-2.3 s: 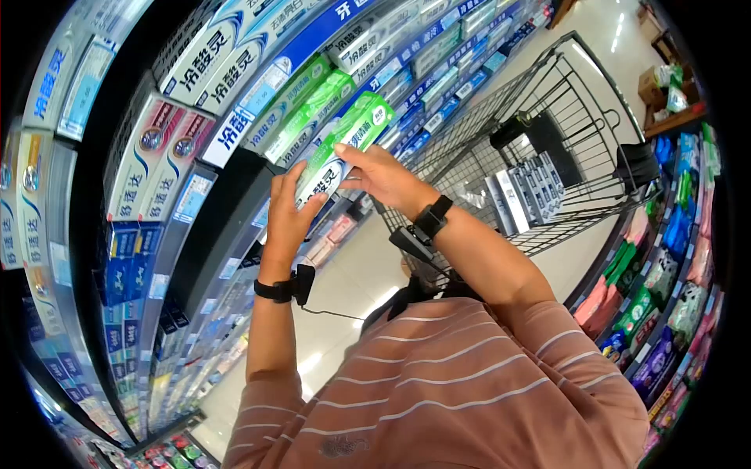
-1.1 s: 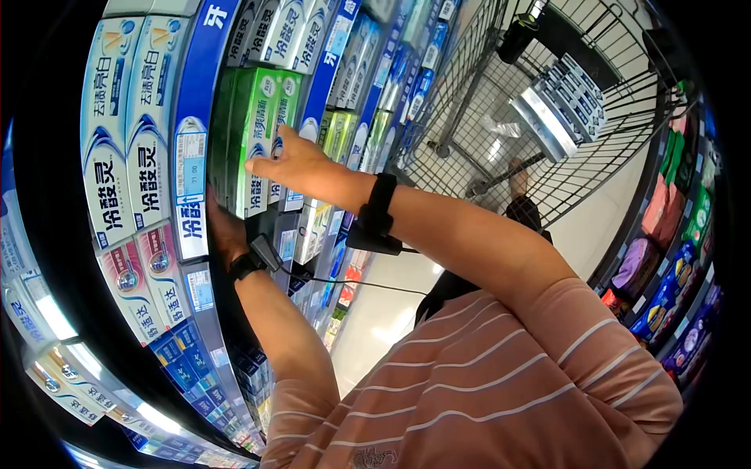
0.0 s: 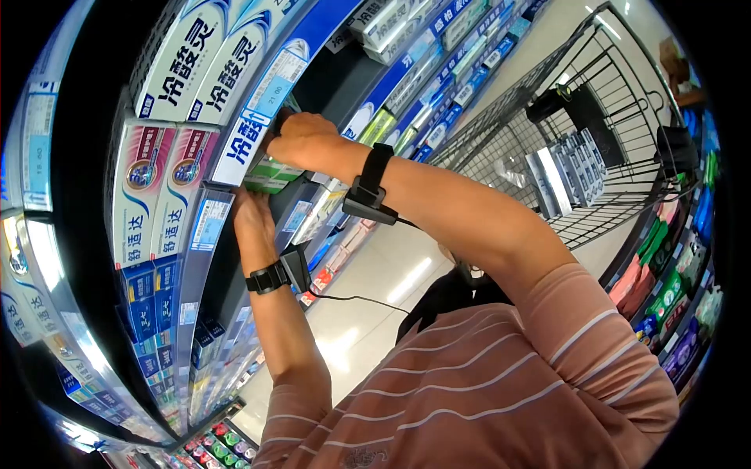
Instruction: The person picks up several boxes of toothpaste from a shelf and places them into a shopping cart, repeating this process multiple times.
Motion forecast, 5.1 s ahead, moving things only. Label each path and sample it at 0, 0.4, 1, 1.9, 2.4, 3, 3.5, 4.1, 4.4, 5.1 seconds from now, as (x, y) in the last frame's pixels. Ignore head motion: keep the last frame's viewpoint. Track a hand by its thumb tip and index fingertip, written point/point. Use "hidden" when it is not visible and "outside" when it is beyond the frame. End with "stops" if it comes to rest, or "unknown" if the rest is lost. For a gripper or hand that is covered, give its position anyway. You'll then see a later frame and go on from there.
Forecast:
bunch of green toothpaste boxes: (272, 164) (285, 174) (316, 166) (536, 174) (516, 171) (514, 183) (520, 183) (526, 182) (526, 187) (529, 180)
left hand: (235, 171)/(242, 164) (239, 206)/(261, 190) (264, 201)/(278, 188) (526, 185)/(528, 186) (518, 182)/(503, 185) (514, 225)/(504, 221) (507, 198)/(495, 199) (531, 188)/(517, 197) (536, 209)/(522, 211) (528, 172)/(516, 186)
right hand: (267, 141)/(288, 139) (296, 171)/(316, 150) (321, 180)/(345, 153) (558, 174)/(549, 176) (530, 179)/(531, 179) (534, 210)/(536, 209) (533, 192)/(543, 188) (543, 193)/(549, 189) (542, 198)/(548, 192) (528, 204)/(534, 199)

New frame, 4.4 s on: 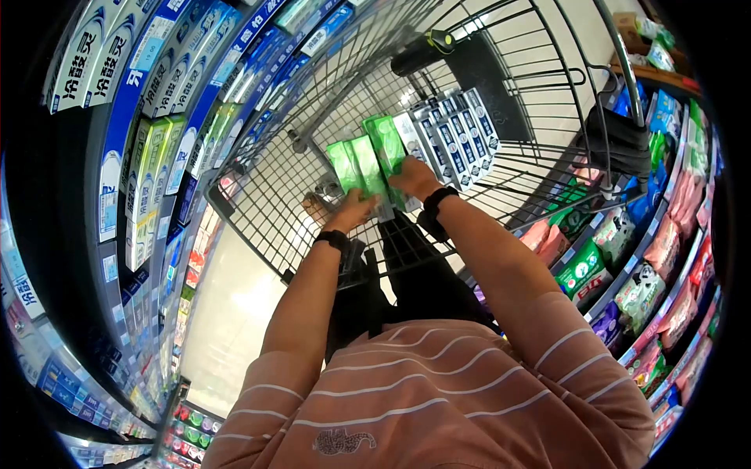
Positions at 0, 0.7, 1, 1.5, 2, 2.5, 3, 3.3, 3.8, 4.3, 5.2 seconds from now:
left hand: (380, 197)/(367, 194) (360, 158)/(356, 166) (369, 168)/(357, 171) (369, 179)/(359, 182) (368, 177)/(357, 183) (377, 178)/(360, 176) (353, 177)/(342, 184) (355, 180)/(344, 183) (358, 179)/(345, 184) (353, 143)/(337, 128) (350, 172)/(341, 181)
right hand: (389, 182)/(403, 170) (367, 192)/(380, 181) (372, 180)/(386, 167) (389, 163)/(398, 154) (383, 165)/(397, 152) (398, 169)/(414, 154) (405, 162)/(410, 161) (393, 171)/(402, 164) (382, 177)/(390, 165) (365, 169)/(373, 149) (380, 177)/(387, 180)

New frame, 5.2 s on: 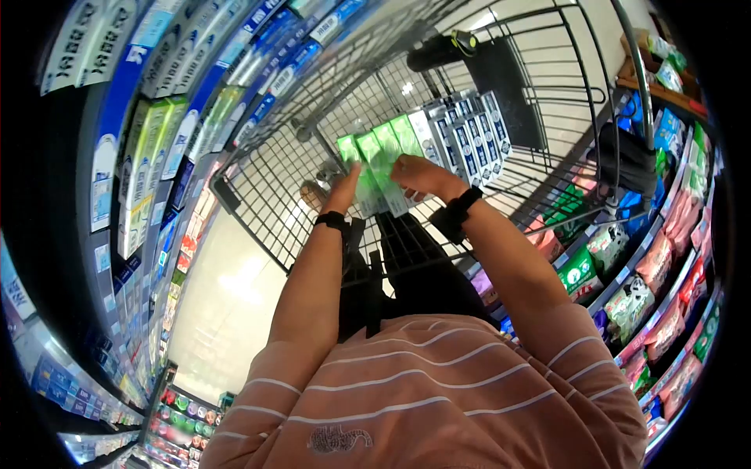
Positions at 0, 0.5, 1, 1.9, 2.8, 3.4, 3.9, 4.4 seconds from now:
bunch of green toothpaste boxes: (381, 164) (391, 188) stops
white and blue toothpaste box: (73, 41) (73, 41) (73, 41) (73, 41) hidden hidden outside outside
left hand: (358, 165)/(345, 172) (259, 142)/(265, 138) (65, 89)/(48, 89) (67, 73)/(70, 61) (62, 76)/(65, 59) (64, 79)/(67, 64) (68, 73)/(72, 65) (70, 67)/(73, 65)
right hand: (393, 174)/(399, 177) (372, 200)/(372, 195) (337, 219)/(337, 214) (314, 248)/(314, 238) (369, 292)/(377, 273) (393, 286)/(400, 273) (461, 246)/(466, 236) (489, 193)/(495, 182)

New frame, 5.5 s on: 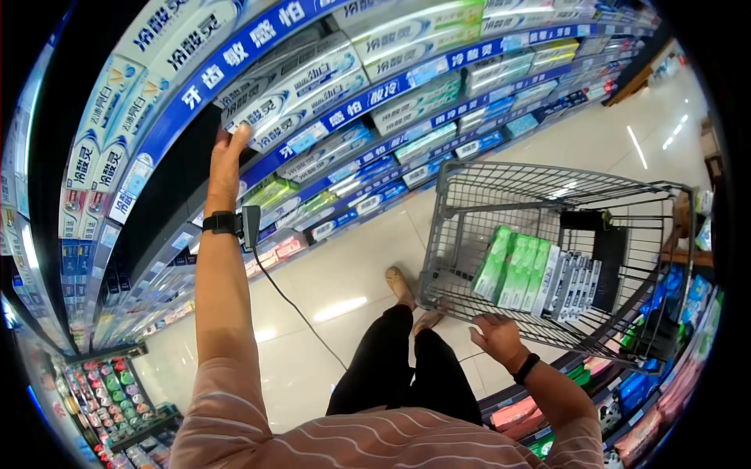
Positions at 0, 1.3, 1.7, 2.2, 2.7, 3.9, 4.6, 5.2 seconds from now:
white and blue toothpaste box: (289, 90) (307, 146) (327, 152) (327, 161) (384, 170) (387, 163) (506, 186) (505, 239)
white and blue toothpaste box: (306, 110) (306, 110) (306, 110) (306, 110) (306, 110) (327, 143) (495, 201) (489, 238)
left hand: (243, 127)/(239, 116) (235, 183)/(267, 191) (251, 186)/(284, 199) (267, 200)/(262, 161) (282, 145)/(256, 109) (299, 173)/(312, 173) (459, 211)/(449, 190) (451, 236)/(442, 223)
right hand: (472, 333)/(478, 324) (402, 119)/(398, 74) (422, 114)/(407, 83) (397, 103)/(371, 111) (410, 146)/(391, 151) (404, 146)/(379, 147) (511, 177)/(503, 175) (491, 235)/(515, 240)

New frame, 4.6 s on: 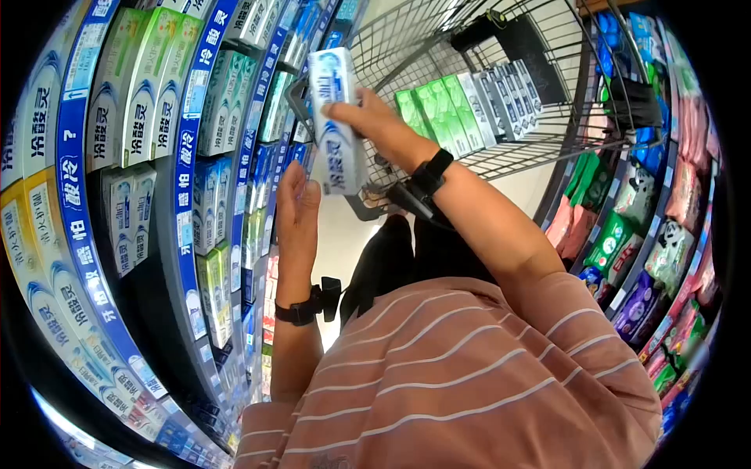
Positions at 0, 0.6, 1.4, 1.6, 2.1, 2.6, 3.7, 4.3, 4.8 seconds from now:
white and blue toothpaste box: (333, 117) (404, 123) (392, 131) (396, 132) (397, 134) (390, 135) stops
white and blue toothpaste box: (346, 127) (391, 132) (380, 139) (385, 142) (384, 142) stops
bunch of white and blue toothpaste boxes: (129, 217) (129, 217) (129, 217) (129, 217) (129, 217) (129, 217) (144, 215) (144, 258) (148, 262)
left hand: (311, 184)/(296, 166) (334, 194)/(324, 184) (340, 207)/(332, 200) (335, 217)/(327, 209) (234, 248)/(231, 236) (112, 283)/(114, 274) (109, 282)/(109, 273) (122, 286)/(111, 282) (136, 277)/(114, 274)
right hand: (326, 110)/(331, 101) (388, 131)/(415, 113) (375, 139)/(400, 119) (378, 143)/(402, 122) (380, 141)/(401, 119) (280, 146)/(282, 145) (129, 241)/(148, 220) (122, 252)/(146, 225) (119, 266)/(144, 238)

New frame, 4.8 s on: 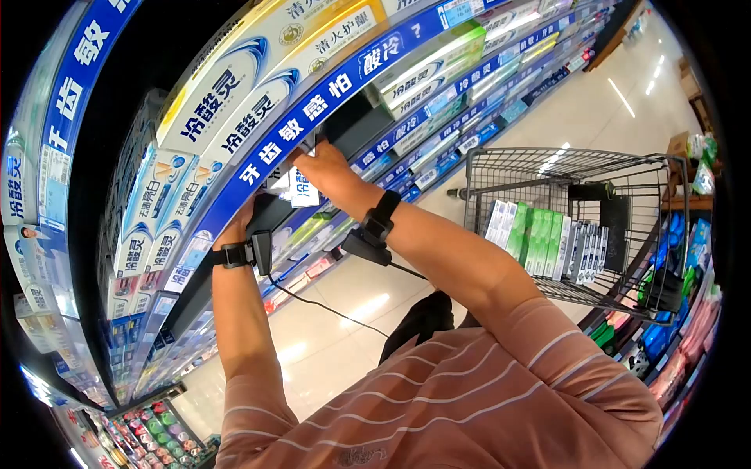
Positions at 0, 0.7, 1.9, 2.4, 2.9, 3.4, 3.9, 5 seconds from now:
bunch of white and blue toothpaste boxes: (299, 174) (319, 189) (523, 227) (518, 231) (520, 236) (520, 235) (525, 235) (530, 232)
white and blue toothpaste box: hidden hidden (318, 112) (318, 112) (318, 112) (299, 130) (285, 145) (515, 215)
left hand: (261, 173)/(241, 150) (267, 203)/(288, 190) (526, 232)/(511, 229) (526, 247)/(511, 242) (370, 154)/(348, 142) (270, 133)/(251, 126) (291, 146)/(283, 158) (512, 230)/(499, 240)
right hand: (284, 150)/(310, 152) (299, 197)/(325, 175) (542, 233)/(529, 237) (529, 242)/(525, 247) (526, 242)/(525, 249) (530, 245)/(533, 249) (530, 239)/(531, 243) (541, 243)/(536, 248)

